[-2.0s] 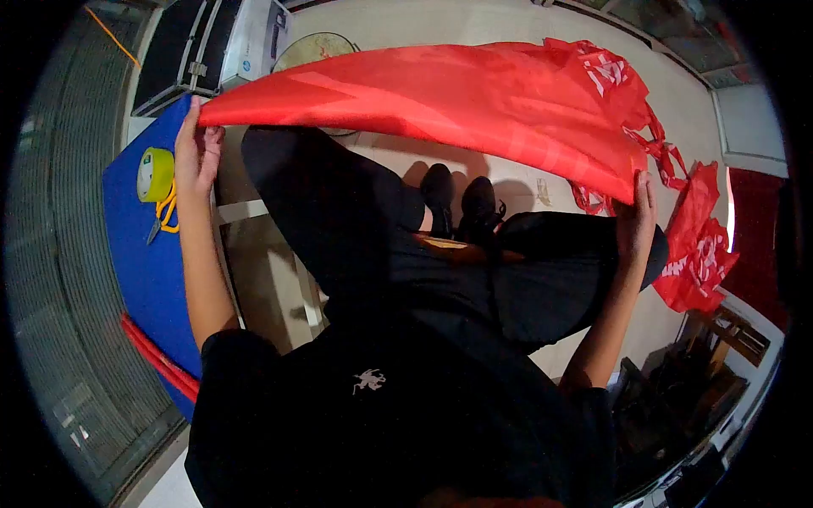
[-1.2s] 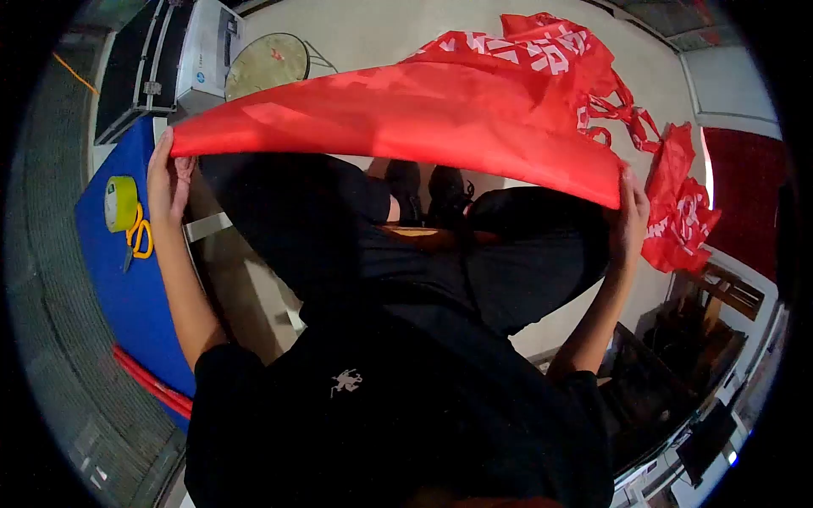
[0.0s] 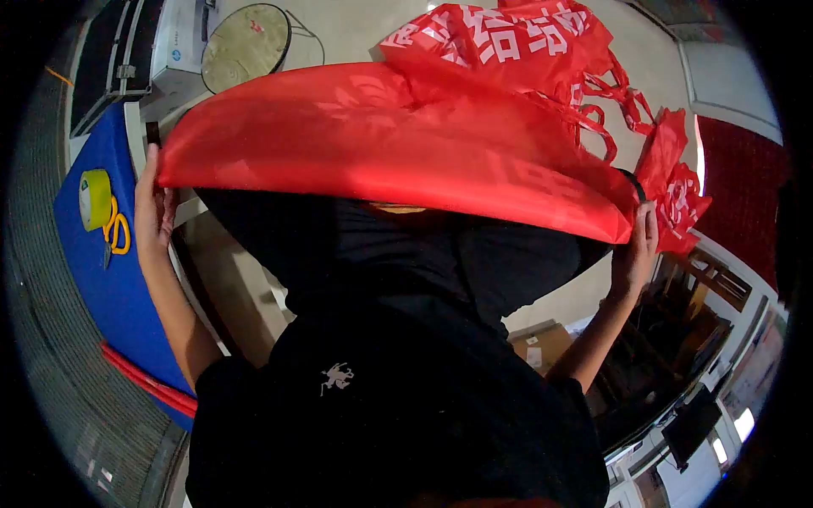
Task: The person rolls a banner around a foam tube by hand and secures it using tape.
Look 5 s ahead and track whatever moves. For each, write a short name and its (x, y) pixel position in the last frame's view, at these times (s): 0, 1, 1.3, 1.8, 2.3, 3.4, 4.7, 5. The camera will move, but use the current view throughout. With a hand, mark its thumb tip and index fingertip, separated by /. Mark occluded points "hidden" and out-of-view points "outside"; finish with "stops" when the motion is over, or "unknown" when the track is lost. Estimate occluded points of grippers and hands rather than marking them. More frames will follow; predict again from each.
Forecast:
red banner with white characters: (406, 142) (410, 155) (408, 155) (409, 161) (396, 157) (385, 156) (417, 147) (426, 123)
left hand: (157, 151)/(170, 159) (149, 154)/(160, 146) (145, 160)/(159, 154) (147, 154)/(158, 156) (137, 150)/(151, 164) (139, 216)/(152, 206) (138, 160)/(163, 155) (149, 136)/(158, 146)
right hand: (642, 201)/(627, 196) (627, 218)/(614, 213) (612, 222)/(603, 224) (621, 222)/(609, 233) (599, 211)/(596, 228) (720, 129)/(707, 130) (617, 243)/(599, 261) (638, 212)/(627, 221)

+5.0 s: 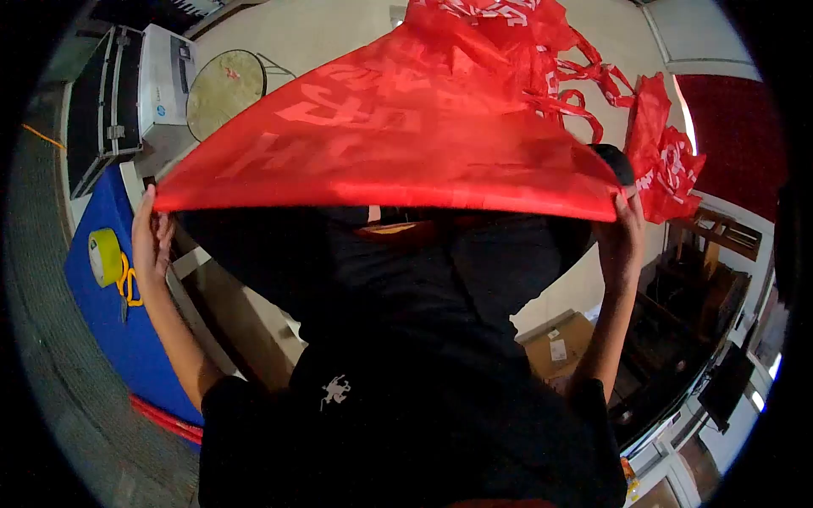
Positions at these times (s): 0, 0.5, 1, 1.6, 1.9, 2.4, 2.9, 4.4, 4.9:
red banner with white characters: (394, 146) (412, 152) (415, 166) (404, 163) (400, 163) (406, 167) (404, 169) (391, 183) (389, 176)
left hand: (148, 194)/(158, 203) (150, 183)/(156, 177) (152, 205)/(161, 201) (145, 209)/(152, 202) (161, 201)/(169, 197) (158, 205)/(168, 203) (149, 209)/(158, 199) (149, 213)/(160, 207) (152, 203)/(160, 198)
right hand: (621, 188)/(612, 199) (613, 197)/(605, 215) (627, 214)/(608, 217) (588, 223)/(592, 215) (590, 216)/(593, 213) (601, 219)/(592, 217) (615, 213)/(612, 197) (616, 224)/(599, 218) (618, 224)/(604, 218)

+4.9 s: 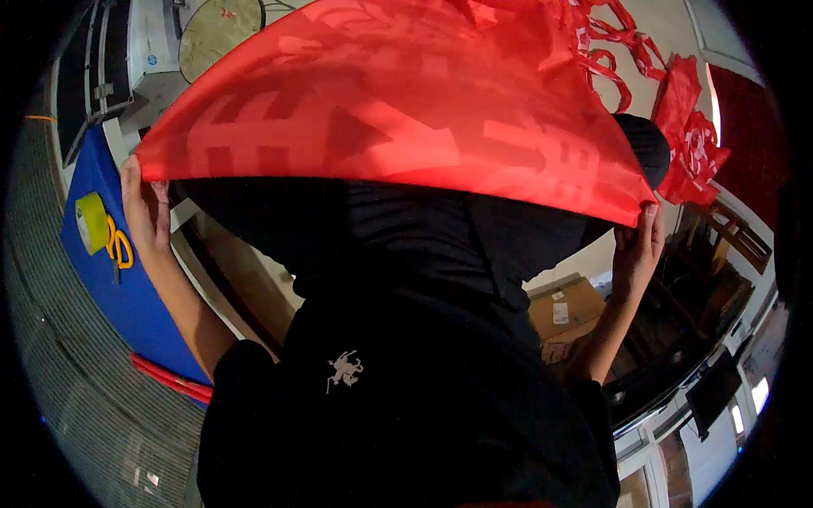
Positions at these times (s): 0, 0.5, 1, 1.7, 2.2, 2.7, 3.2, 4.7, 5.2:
red banner with white characters: (400, 114) (395, 116) (415, 122) (450, 116) (460, 120) (413, 131) (423, 122) hidden hidden
left hand: (131, 160)/(140, 153) (135, 157)/(142, 152) (126, 167)/(133, 157) (134, 155)/(141, 147) (132, 155)/(140, 145) (133, 162)/(144, 152) (147, 151)/(156, 150) unknown
right hand: (654, 206)/(639, 195) (657, 194)/(639, 182) (635, 196)/(628, 200) (616, 215)/(627, 206) (637, 210)/(629, 202) (633, 200)/(622, 215) (656, 213)/(656, 203) unknown

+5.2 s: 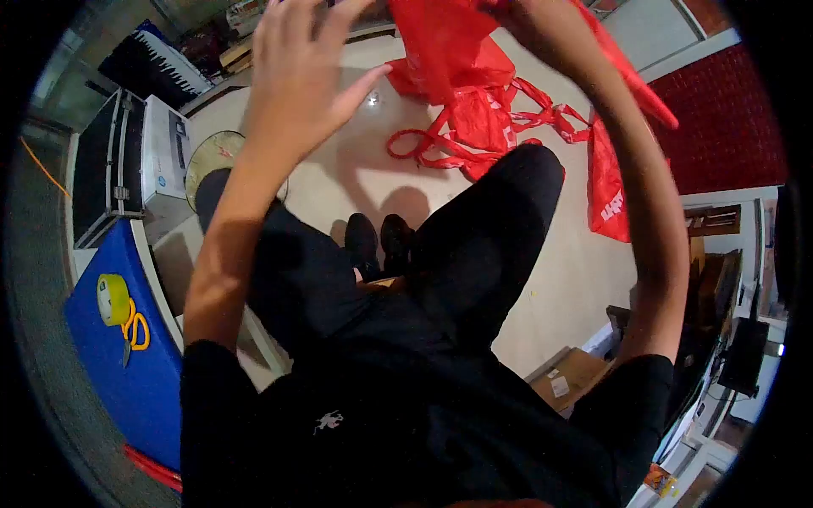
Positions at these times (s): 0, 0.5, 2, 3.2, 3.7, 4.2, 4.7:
red banner with white characters: (457, 36) (459, 90) (422, 110) (408, 106) (399, 72) (439, 19) (397, 25)
left hand: (372, 61)/(366, 4) (356, 79)/(358, 53) (306, 108)/(300, 93) (302, 108)/(295, 92) (280, 46)/(284, 24) outside (271, 32)/(273, 15)
right hand: (504, 7)/outside (571, 111)/(569, 92) (554, 136)/(555, 114) (544, 139)/(546, 127) (552, 76)/(555, 62) (568, 31)/(572, 14) (557, 27)/(563, 9)

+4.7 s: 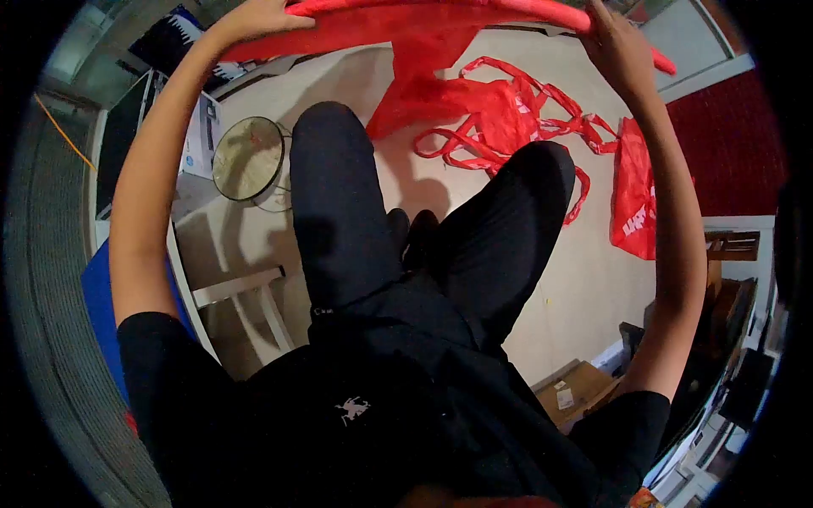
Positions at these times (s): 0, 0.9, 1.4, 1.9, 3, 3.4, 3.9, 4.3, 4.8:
red banner with white characters: (426, 25) (417, 65) (421, 62) (388, 67) (394, 85) (399, 84) (403, 86) stops
left hand: (303, 25)/(305, 9) (288, 82)/(274, 69) (257, 94)/(257, 76) (258, 94)/(257, 78) (334, 87)/(324, 61) (351, 78)/(341, 60) (358, 81)/(348, 60) (363, 78)/(350, 57) (364, 72)/(350, 54)
right hand: (583, 35)/(590, 17) (562, 68)/(574, 50) (626, 46)/(604, 29) (569, 74)/(584, 42) (509, 77)/(511, 56) (494, 64)/(496, 44) (476, 84)/(486, 69) (480, 74)/(484, 60) (482, 64)/(476, 42)

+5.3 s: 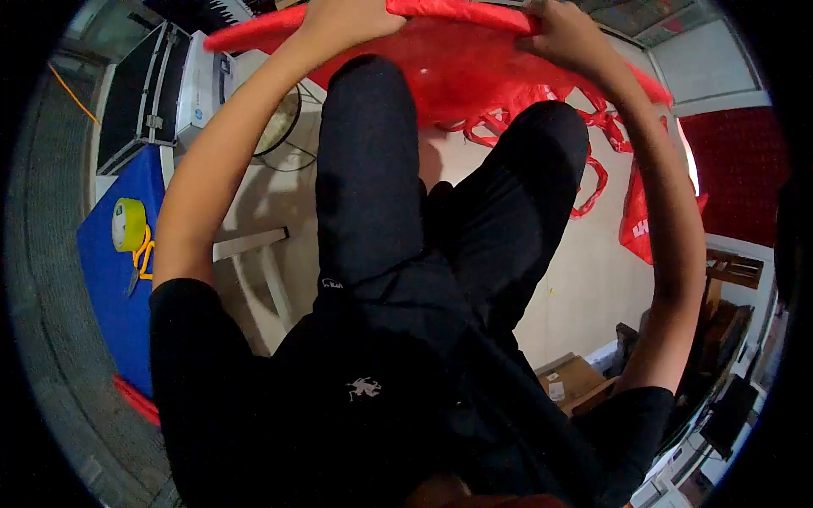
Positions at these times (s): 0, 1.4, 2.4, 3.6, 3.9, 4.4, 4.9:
red banner with white characters: (451, 44) (430, 41) (433, 53) (465, 64) (460, 69) hidden hidden
left hand: (397, 20)/(384, 7) (353, 27)/(350, 5) (317, 53)/(302, 45) (405, 37)/(392, 12) (399, 10)/outside unknown
right hand: (533, 34)/(546, 30) (573, 36)/(580, 27) (597, 61)/(614, 51) (547, 36)/(548, 14) (545, 50)/(536, 26) unknown

